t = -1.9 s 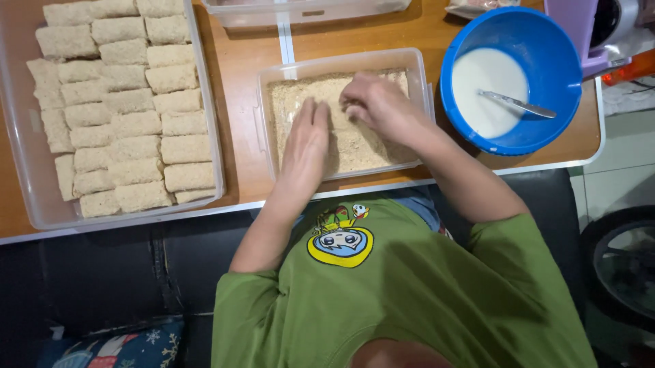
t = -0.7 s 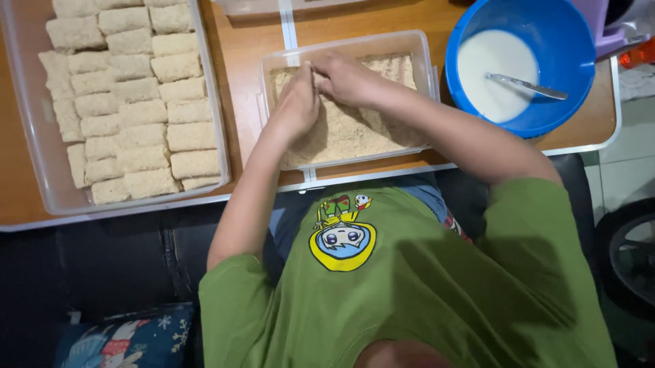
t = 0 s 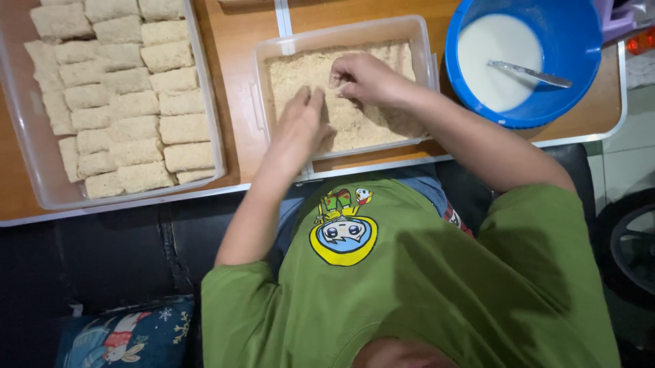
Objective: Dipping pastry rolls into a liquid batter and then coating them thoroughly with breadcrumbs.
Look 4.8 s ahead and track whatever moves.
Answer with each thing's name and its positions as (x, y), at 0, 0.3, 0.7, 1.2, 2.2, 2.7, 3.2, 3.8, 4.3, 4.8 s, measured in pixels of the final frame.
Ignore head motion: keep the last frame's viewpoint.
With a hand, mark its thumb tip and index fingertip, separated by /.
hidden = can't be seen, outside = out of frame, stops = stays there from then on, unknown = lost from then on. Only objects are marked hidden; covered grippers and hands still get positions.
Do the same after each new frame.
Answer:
left hand: (329, 131)/(321, 94) (334, 135)/(320, 93) (324, 157)/(308, 102) (314, 140)/(306, 121) (330, 154)/(311, 104) (317, 149)/(304, 92) (327, 139)/(322, 103) (307, 106)/(281, 71) (297, 89)/(283, 55) (306, 92)/(307, 62)
right hand: (344, 87)/(338, 83) (343, 101)/(342, 93) (386, 140)/(388, 94) (383, 125)/(381, 106) (376, 137)/(377, 107) (360, 159)/(353, 142) (349, 151)/(335, 101) (372, 80)/(367, 60) (298, 84)/(288, 63) (347, 73)/(336, 63)

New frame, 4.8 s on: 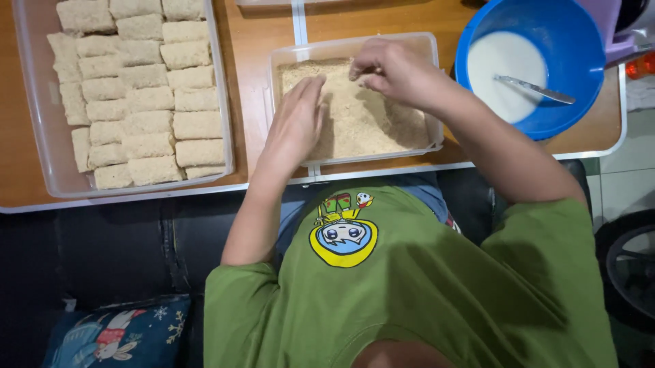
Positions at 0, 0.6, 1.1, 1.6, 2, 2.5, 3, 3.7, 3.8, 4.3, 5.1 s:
breadcrumb-coated pastry roll: hidden hidden hidden hidden hidden hidden hidden (353, 93) (355, 78) (351, 89) (344, 105)
left hand: (320, 103)/(323, 75) (331, 148)/(321, 101) (322, 152)/(311, 122) (320, 122)/(337, 90) (332, 139)/(333, 124) (318, 139)/(311, 100) (324, 150)/(311, 98) (326, 102)/(332, 78) (326, 93)/(336, 67) (328, 100)/(331, 96) (334, 131)/(324, 79)
right hand: (360, 87)/(350, 77) (361, 110)/(359, 100) (376, 135)/(373, 107) (362, 89)/(358, 77) (357, 110)/(358, 107) (350, 134)/(339, 91) (377, 101)/(373, 68) (362, 104)/(352, 76) (370, 86)/(363, 66) (364, 85)/(358, 76) (345, 125)/(342, 96)

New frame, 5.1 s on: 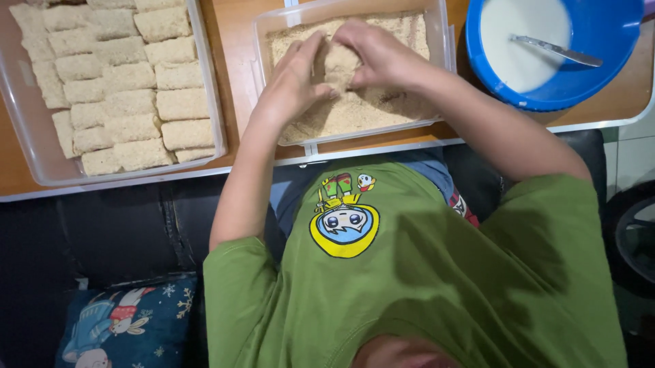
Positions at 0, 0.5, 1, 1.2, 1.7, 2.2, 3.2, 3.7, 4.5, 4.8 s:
breadcrumb-coated pastry roll: (341, 63) (357, 79) (357, 79) (357, 79) (354, 80) (354, 75) (356, 61) (348, 53) stops
left hand: (332, 95)/(318, 32) (329, 97)/(326, 82) (313, 86)/(318, 47) (319, 67)/(323, 40) (335, 91)/(342, 70) (336, 86)/(330, 64) (340, 53)/(337, 56) (337, 55)/(334, 40) stops
right hand: (344, 86)/(339, 51) (388, 55)/(377, 34) (369, 45)/(345, 43) (376, 38)/(357, 36) (376, 84)/(370, 70) (372, 80)/(350, 51) (365, 64)/(350, 44) (357, 69)/(351, 36) (363, 59)/(348, 31) (362, 71)/(356, 35)

